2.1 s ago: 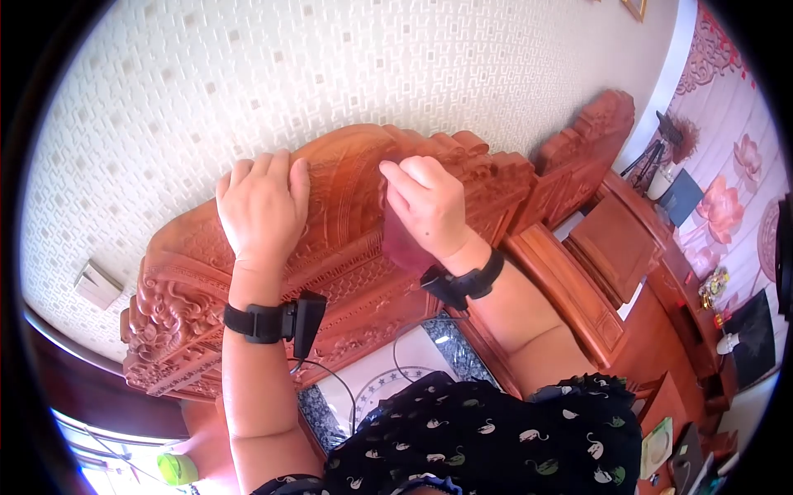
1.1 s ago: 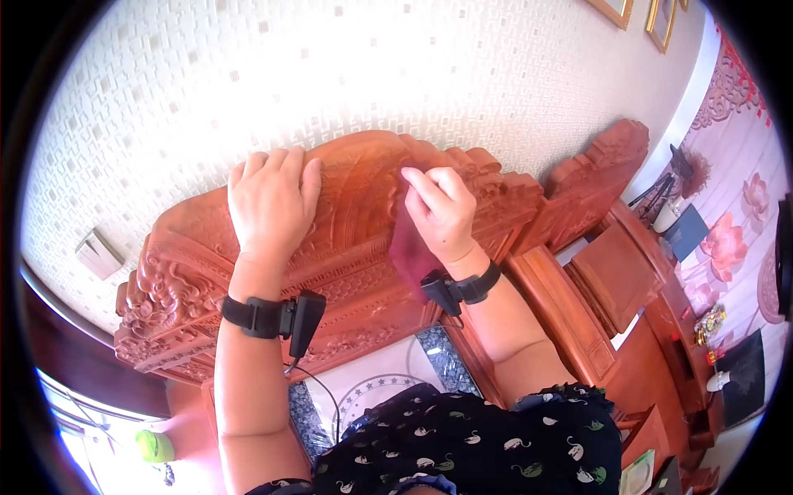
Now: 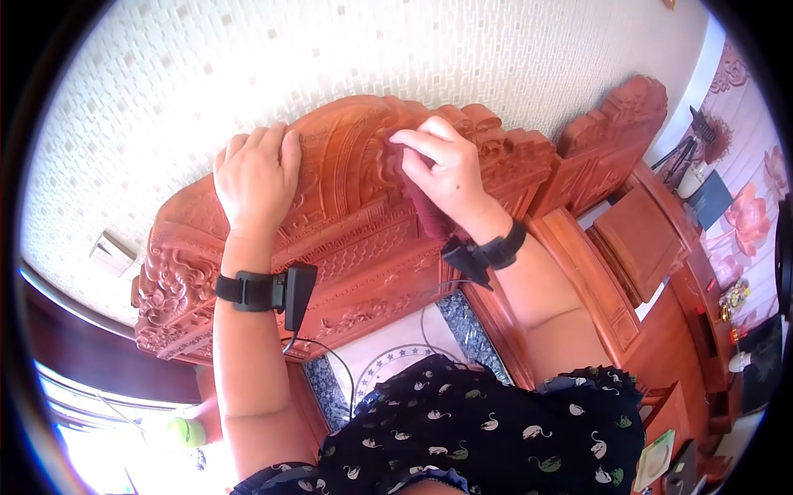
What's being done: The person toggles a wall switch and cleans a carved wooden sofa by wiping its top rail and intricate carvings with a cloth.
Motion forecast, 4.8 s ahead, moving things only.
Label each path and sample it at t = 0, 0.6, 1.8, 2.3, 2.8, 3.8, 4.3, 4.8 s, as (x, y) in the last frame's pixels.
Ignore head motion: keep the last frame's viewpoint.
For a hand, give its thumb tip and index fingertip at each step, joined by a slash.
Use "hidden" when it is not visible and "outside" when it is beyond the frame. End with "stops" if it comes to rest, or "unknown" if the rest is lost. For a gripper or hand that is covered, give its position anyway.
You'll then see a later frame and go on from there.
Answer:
maroon cleaning cloth: (429, 214) (376, 256) (377, 237) (372, 225) (369, 223) (406, 225) (461, 231) (460, 207)
right hand: (407, 151)/(399, 140) (369, 212)/(366, 200) (372, 159)/(383, 156) (372, 153)/(398, 151) (378, 157)/(396, 147) (426, 161)/(432, 157) (400, 168)/(406, 164) (383, 150)/(390, 155)

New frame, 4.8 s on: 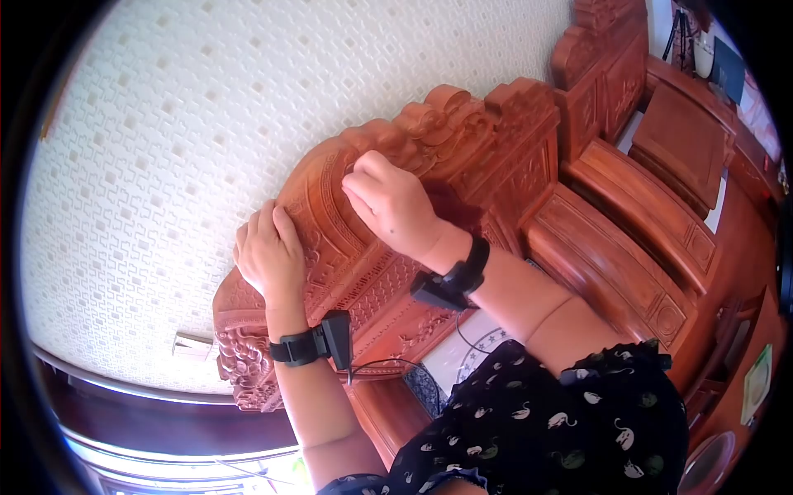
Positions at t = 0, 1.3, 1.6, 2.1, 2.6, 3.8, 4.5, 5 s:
maroon cleaning cloth: (449, 207) (426, 219) (422, 230) (434, 226) (442, 231) (394, 271) (448, 228) (431, 241)
right hand: (351, 189)/(358, 191) (413, 171)/(406, 157) (407, 163)/(398, 148) (424, 165)/(417, 152) (427, 185)/(420, 172) (380, 216)/(376, 191) (415, 185)/(397, 175) (416, 197)/(405, 182)

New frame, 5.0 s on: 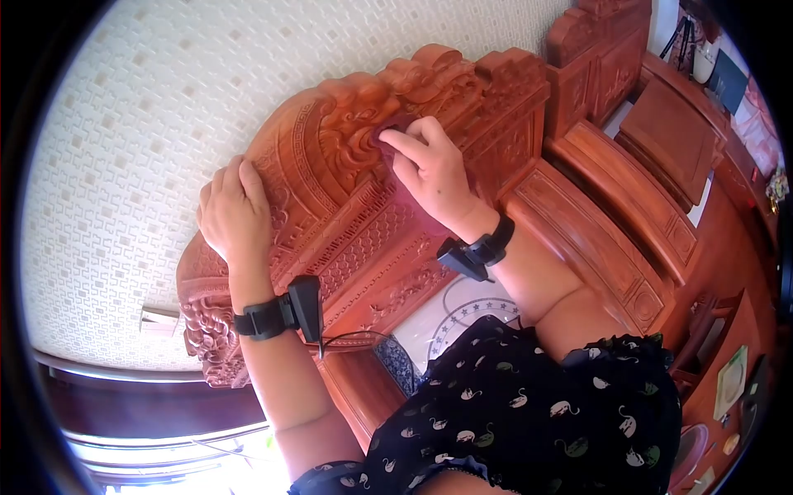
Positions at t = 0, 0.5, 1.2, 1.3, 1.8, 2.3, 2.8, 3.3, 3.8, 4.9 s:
maroon cleaning cloth: (411, 203) (420, 222) (419, 194) (415, 193) (426, 205) (416, 197) (401, 210) (406, 203) (409, 191) (386, 208)
left hand: (246, 164)/(240, 158) (245, 164)/(240, 158) (245, 164)/(238, 161) (244, 165)/(237, 160) (245, 164)/(240, 164) (245, 164)/(237, 162) (244, 164)/(237, 161) (350, 193)/(342, 181) (368, 148)/(379, 158) (356, 165)/(359, 168)
right hand: (396, 155)/(387, 137) (381, 173)/(374, 166) (394, 146)/(372, 140) (399, 147)/(379, 134) (388, 163)/(374, 156) (410, 149)/(396, 134) (384, 142)/(377, 142) (390, 141)/(382, 144) (381, 129)/(380, 132) (370, 136)/(366, 144)

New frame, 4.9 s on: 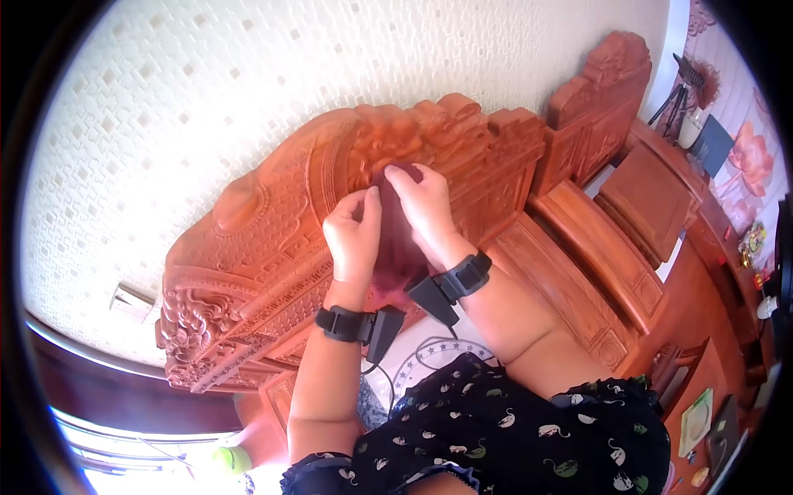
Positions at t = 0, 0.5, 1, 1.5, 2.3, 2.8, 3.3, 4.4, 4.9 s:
maroon cleaning cloth: (394, 235) (397, 235) (392, 234) (422, 247) (409, 244) (398, 242) (412, 246) (408, 223) (404, 214)
left hand: (376, 190)/(374, 194) (376, 201)/(379, 210) (372, 186)/(371, 193) (397, 211)/(396, 223) (382, 205)/(383, 214) (379, 192)/(380, 198) (393, 215)/(391, 221) (381, 201)/(380, 214) (382, 194)/(385, 206)
right hand: (393, 166)/(387, 173) (384, 172)/(396, 173) (396, 162)/(388, 168) (406, 190)/(408, 186) (396, 175)/(404, 178) (407, 166)/(399, 175) (395, 190)/(406, 186) (379, 162)/(394, 157) (373, 158)/(388, 152)

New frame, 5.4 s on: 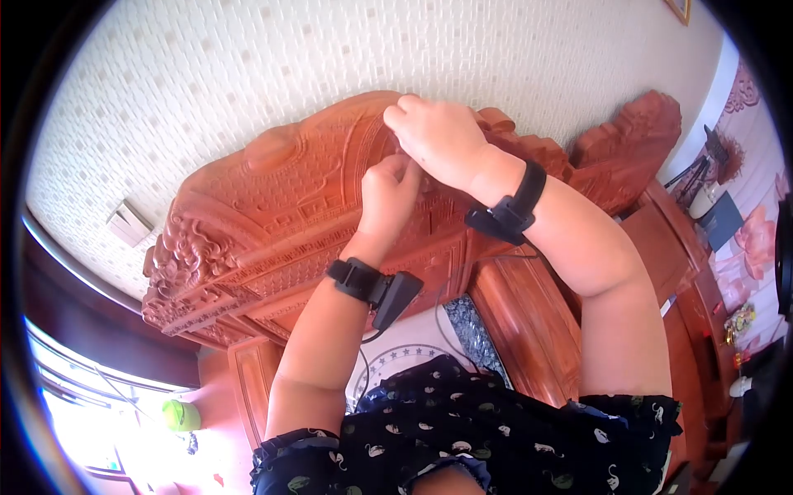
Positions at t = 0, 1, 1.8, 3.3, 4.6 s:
maroon cleaning cloth: (431, 186) (400, 194) (404, 231) (418, 200) (443, 232)
left hand: (417, 161)/(421, 174) (379, 167)/(375, 178) (384, 209)/(377, 219) (339, 152)/(321, 113) (339, 150)/(319, 113)
right hand: (402, 130)/(407, 129) (403, 124)/(417, 134) (399, 179)/(415, 180) (419, 207)/(423, 192) (462, 174)/(460, 161)

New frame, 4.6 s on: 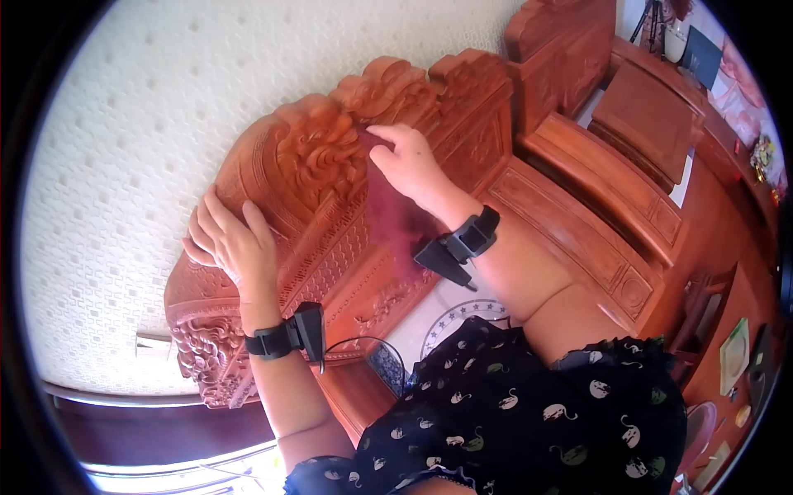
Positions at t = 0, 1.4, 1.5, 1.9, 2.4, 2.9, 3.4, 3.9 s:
maroon cleaning cloth: (392, 213) (415, 195) (410, 190) (390, 215) (407, 193) (397, 201) (386, 140) (390, 145)
right hand: (377, 146)/(370, 132) (392, 140)/(365, 133) (390, 143)/(364, 136) (377, 160)/(364, 137) (387, 144)/(366, 130) (377, 148)/(361, 126) (365, 89)/(350, 71) (353, 93)/(346, 90)

